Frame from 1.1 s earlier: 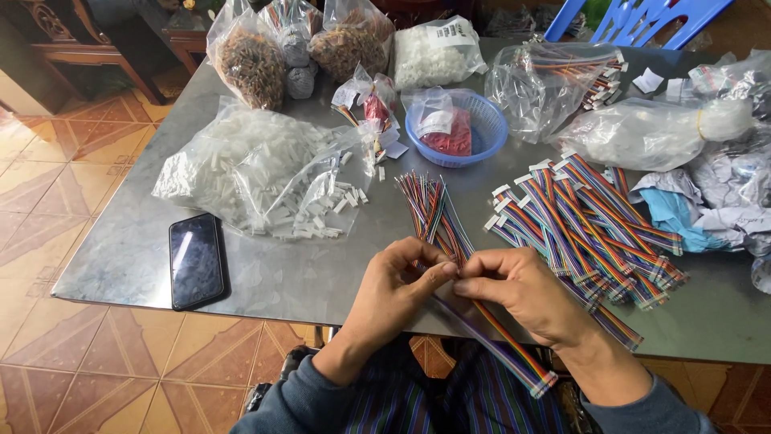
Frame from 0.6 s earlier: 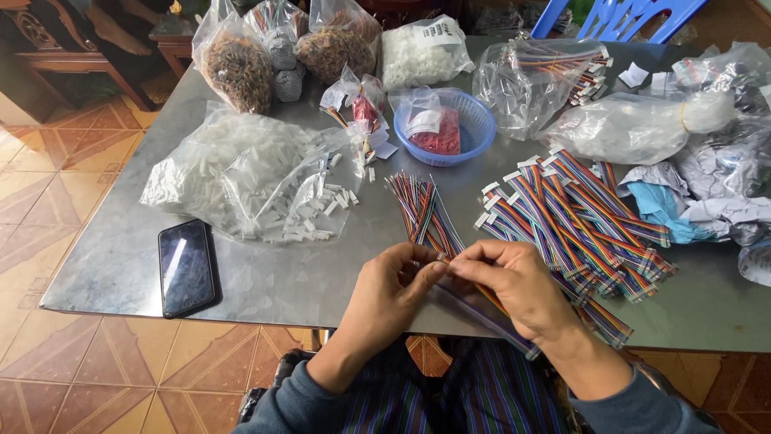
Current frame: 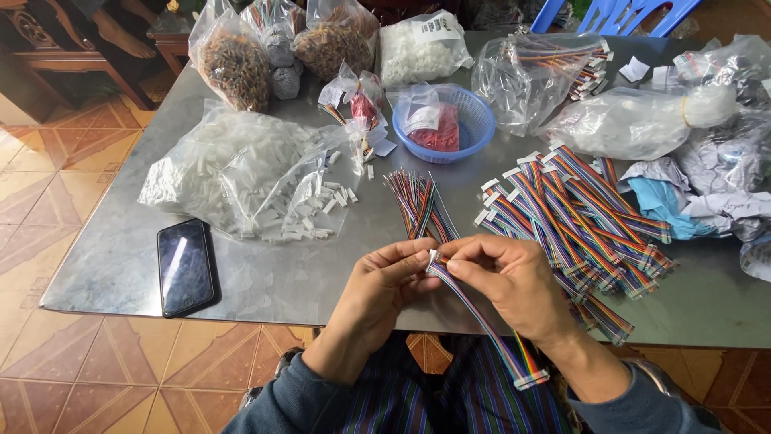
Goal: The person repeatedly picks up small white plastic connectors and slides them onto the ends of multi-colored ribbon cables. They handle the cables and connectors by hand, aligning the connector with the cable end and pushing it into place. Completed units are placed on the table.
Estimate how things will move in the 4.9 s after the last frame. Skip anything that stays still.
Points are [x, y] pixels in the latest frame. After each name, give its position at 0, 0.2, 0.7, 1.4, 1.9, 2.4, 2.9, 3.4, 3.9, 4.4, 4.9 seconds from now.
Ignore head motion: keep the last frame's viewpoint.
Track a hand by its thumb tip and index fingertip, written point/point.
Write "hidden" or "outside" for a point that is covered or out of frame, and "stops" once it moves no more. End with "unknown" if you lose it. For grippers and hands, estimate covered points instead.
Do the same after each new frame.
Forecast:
rainbow ribbon cable with white connectors: [488, 319] [482, 319] [488, 321] [495, 324] [493, 314] [494, 309] [492, 309] [491, 314] [487, 296] [503, 283] hidden
left hand: [427, 256]/[434, 246] [425, 253]/[429, 244] [427, 253]/[431, 246] [439, 266]/[439, 251] [435, 264]/[436, 250] [435, 263]/[437, 248] [435, 262]/[437, 249] [438, 264]/[442, 256] [434, 252]/[433, 270] [420, 242]/[413, 266] [433, 279]/[429, 248]
right hand: [452, 264]/[449, 271] [446, 265]/[445, 272] [448, 261]/[445, 268] [454, 262]/[457, 278] [449, 262]/[443, 268] [449, 259]/[445, 273] [447, 260]/[449, 274] [448, 263]/[448, 276] [442, 279]/[444, 278] [486, 274]/[483, 283] [441, 264]/[461, 231]

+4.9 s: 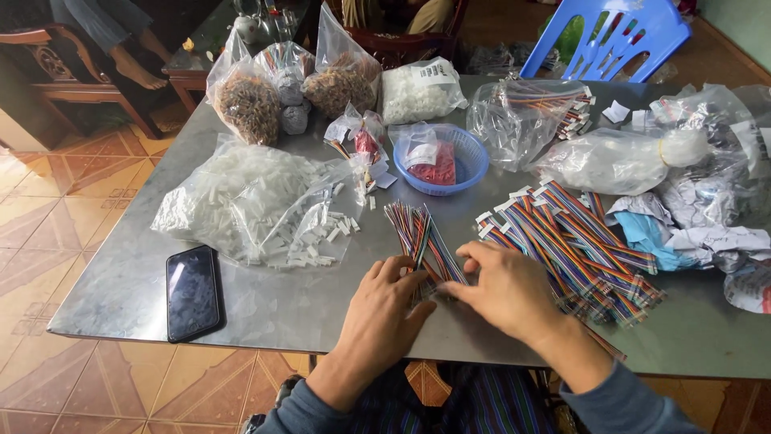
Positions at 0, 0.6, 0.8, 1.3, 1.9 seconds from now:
rainbow ribbon cable with loose wire ends: hidden [464, 216] [442, 249] [436, 249] [446, 256]
left hand: [434, 305]/[429, 275] [452, 289]/[445, 270] [458, 297]/[460, 288] [437, 294]/[430, 263] [441, 301]/[420, 246]
right hand: [440, 291]/[460, 259] [472, 262]/[483, 266] [456, 296]/[451, 283] [438, 292]/[437, 288] [438, 300]/[438, 285]

